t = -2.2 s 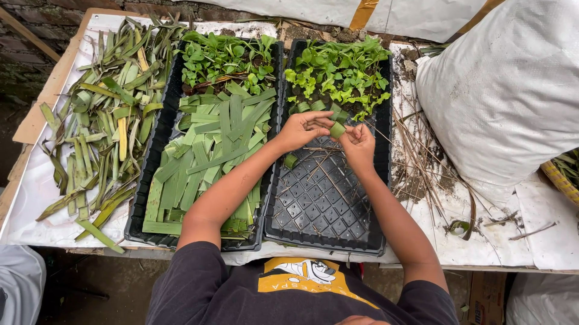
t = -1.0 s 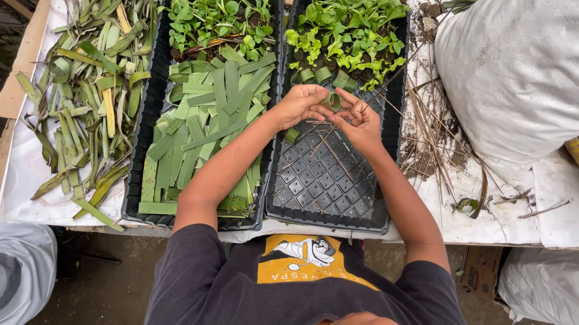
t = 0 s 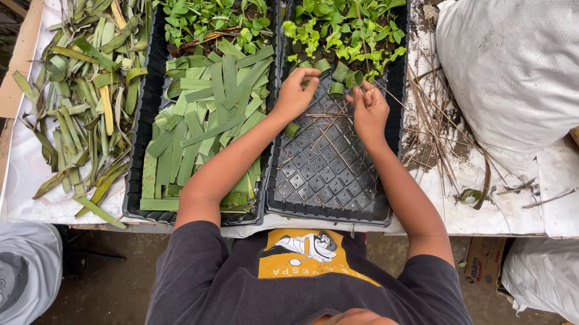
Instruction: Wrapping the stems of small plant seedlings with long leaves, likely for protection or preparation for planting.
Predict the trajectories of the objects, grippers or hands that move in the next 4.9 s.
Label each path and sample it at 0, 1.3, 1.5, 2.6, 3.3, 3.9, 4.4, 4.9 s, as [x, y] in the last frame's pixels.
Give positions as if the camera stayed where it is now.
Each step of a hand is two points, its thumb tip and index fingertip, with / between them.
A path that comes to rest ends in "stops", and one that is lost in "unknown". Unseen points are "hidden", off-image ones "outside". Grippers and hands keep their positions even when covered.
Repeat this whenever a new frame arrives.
long thin stick: [363, 41] [291, 38] [280, 38] [315, 47] [324, 58] [358, 33] [468, 93] [474, 108]
rolled green leaf ring: [307, 82] [318, 116] stops
rolled green leaf ring: hidden [315, 79] [317, 81] [321, 91] [332, 95] stops
left hand: [316, 79]/[320, 73] [316, 92]/[312, 79] [318, 102]/[311, 82] [323, 97]/[321, 87] [331, 97]/[335, 86] [332, 92]/[337, 88] [284, 63]/[289, 66] [222, 87]/[209, 60]
right hand: [360, 89]/[366, 106] [350, 91]/[363, 99] [345, 99]/[359, 110] [356, 95]/[367, 110] [341, 101]/[355, 115] [345, 96]/[358, 111] [368, 96]/[360, 106] [363, 92]/[351, 98]

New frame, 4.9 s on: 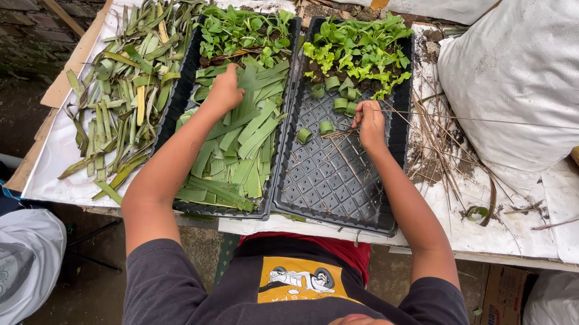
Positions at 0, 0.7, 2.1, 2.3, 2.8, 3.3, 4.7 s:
long thin stick: [470, 119] [468, 117] [453, 53] [428, 46] [448, 46] [467, 47] [489, 57]
green leaf strip: hidden [198, 149] [335, 105] [335, 98] [331, 102] [352, 112] [348, 111]
left hand: [243, 92]/[234, 69] [218, 147]/[203, 133] [335, 94]/[341, 94] [333, 88]/[338, 87] [324, 85]/[332, 85] [350, 120]/[357, 123] [342, 124]/[354, 125]
right hand: [368, 103]/[358, 109] [367, 104]/[357, 110] [356, 105]/[364, 118] [338, 119]/[357, 120] [339, 119]/[361, 119] [357, 105]/[375, 112] [354, 104]/[375, 112]

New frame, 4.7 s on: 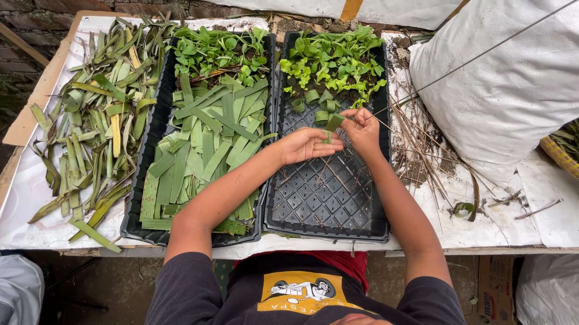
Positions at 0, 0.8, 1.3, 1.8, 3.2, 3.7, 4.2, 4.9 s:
long thin stick: [461, 65] [464, 92] [406, 54] [466, 121] [471, 96] [467, 96] [445, 128] [443, 103]
green leaf strip: [333, 125] [324, 137] [323, 119] [323, 122] [323, 120] [322, 119] [324, 120] [326, 129]
left hand: [328, 138]/[340, 137] [323, 130]/[330, 129] [323, 122]/[329, 108] [321, 115]/[331, 111] [314, 118]/[323, 114] [317, 115]/[322, 107] [316, 118]/[328, 112] [322, 125]/[324, 126]
right hand: [339, 117]/[360, 124] [329, 136]/[354, 137] [322, 132]/[344, 134] [327, 128]/[351, 137] [329, 131]/[355, 138] [326, 133]/[353, 140] [329, 124]/[351, 137] [331, 122]/[353, 132]

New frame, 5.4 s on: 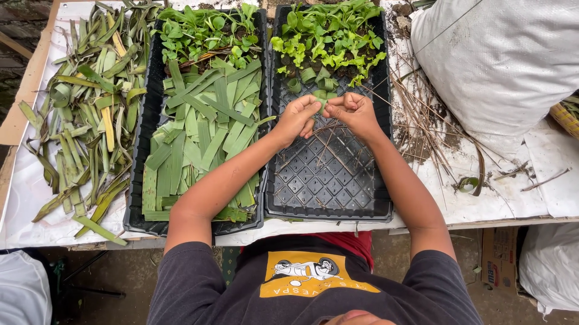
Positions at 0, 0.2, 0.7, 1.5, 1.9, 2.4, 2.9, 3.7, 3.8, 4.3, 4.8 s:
long thin stick: [425, 47] [434, 53] [442, 64] [461, 75] [432, 62] [424, 105] [380, 35] [397, 27] [397, 26] [392, 24] [403, 22]
green leaf strip: [322, 107] [321, 107] [325, 109] [333, 103] [330, 105] [320, 113] [319, 108] [319, 107] [319, 108] [322, 106] [322, 104]
left hand: [321, 101]/[325, 105] [320, 103]/[324, 106] [323, 108]/[330, 109] [311, 107]/[324, 98] [323, 110]/[331, 110] [321, 109]/[324, 111] [312, 110]/[317, 98] [317, 109]/[319, 109] [316, 111]/[319, 111] [320, 108]/[321, 99] [316, 104]/[322, 99]
right hand: [327, 106]/[354, 111] [326, 109]/[354, 112] [328, 108]/[358, 114] [337, 98]/[366, 110] [332, 100]/[361, 116] [328, 106]/[351, 120] [320, 109]/[347, 111] stops

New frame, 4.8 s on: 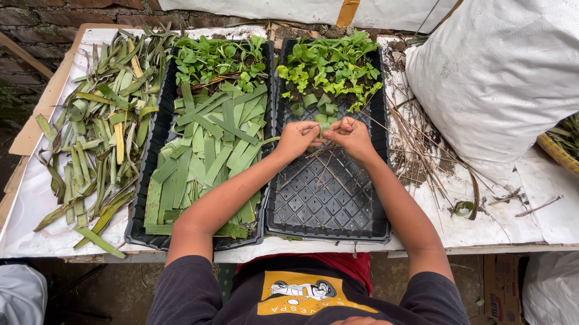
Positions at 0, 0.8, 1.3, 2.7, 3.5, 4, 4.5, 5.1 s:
long thin stick: [398, 59] [440, 62] [475, 59] [415, 51] [430, 57] [450, 80] [435, 114] [431, 135]
left hand: [318, 129]/[324, 124] [324, 130]/[324, 124] [321, 128]/[323, 124] [323, 130]/[329, 132] [325, 135]/[328, 131] [327, 138]/[329, 134] [323, 128]/[324, 124] [320, 126]/[319, 121]
right hand: [322, 132]/[347, 132] [329, 128]/[354, 131] [330, 125]/[354, 132] [324, 134]/[352, 137] [326, 133]/[355, 135] [355, 113]/[352, 130] [336, 123]/[335, 115] [330, 125]/[335, 121]

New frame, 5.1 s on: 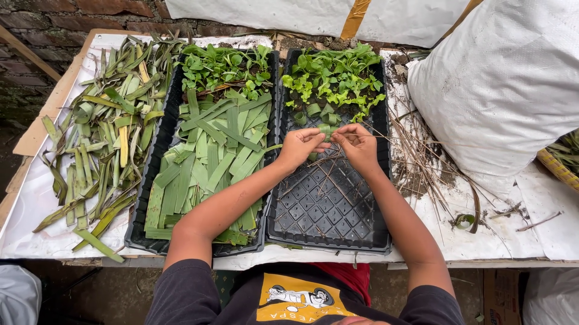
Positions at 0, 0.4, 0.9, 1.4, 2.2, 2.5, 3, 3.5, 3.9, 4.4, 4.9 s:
long thin stick: [434, 147] [438, 150] [436, 102] [405, 78] [409, 73] [405, 77] [406, 73] [407, 65] [410, 70] [406, 62] [408, 63]
green leaf strip: [327, 133] [327, 134] [328, 138] [332, 145] [332, 144] [332, 143] [334, 144] [334, 144] [333, 139] stops
left hand: [325, 136]/[323, 130] [324, 135]/[325, 132] [325, 138]/[328, 134] [330, 146]/[334, 142] stops
right hand: [334, 134]/[339, 130] [334, 134]/[340, 134] [344, 135]/[355, 133] [338, 134]/[356, 136] [336, 138]/[355, 137] [336, 138]/[354, 137] [337, 142]/[355, 137] stops

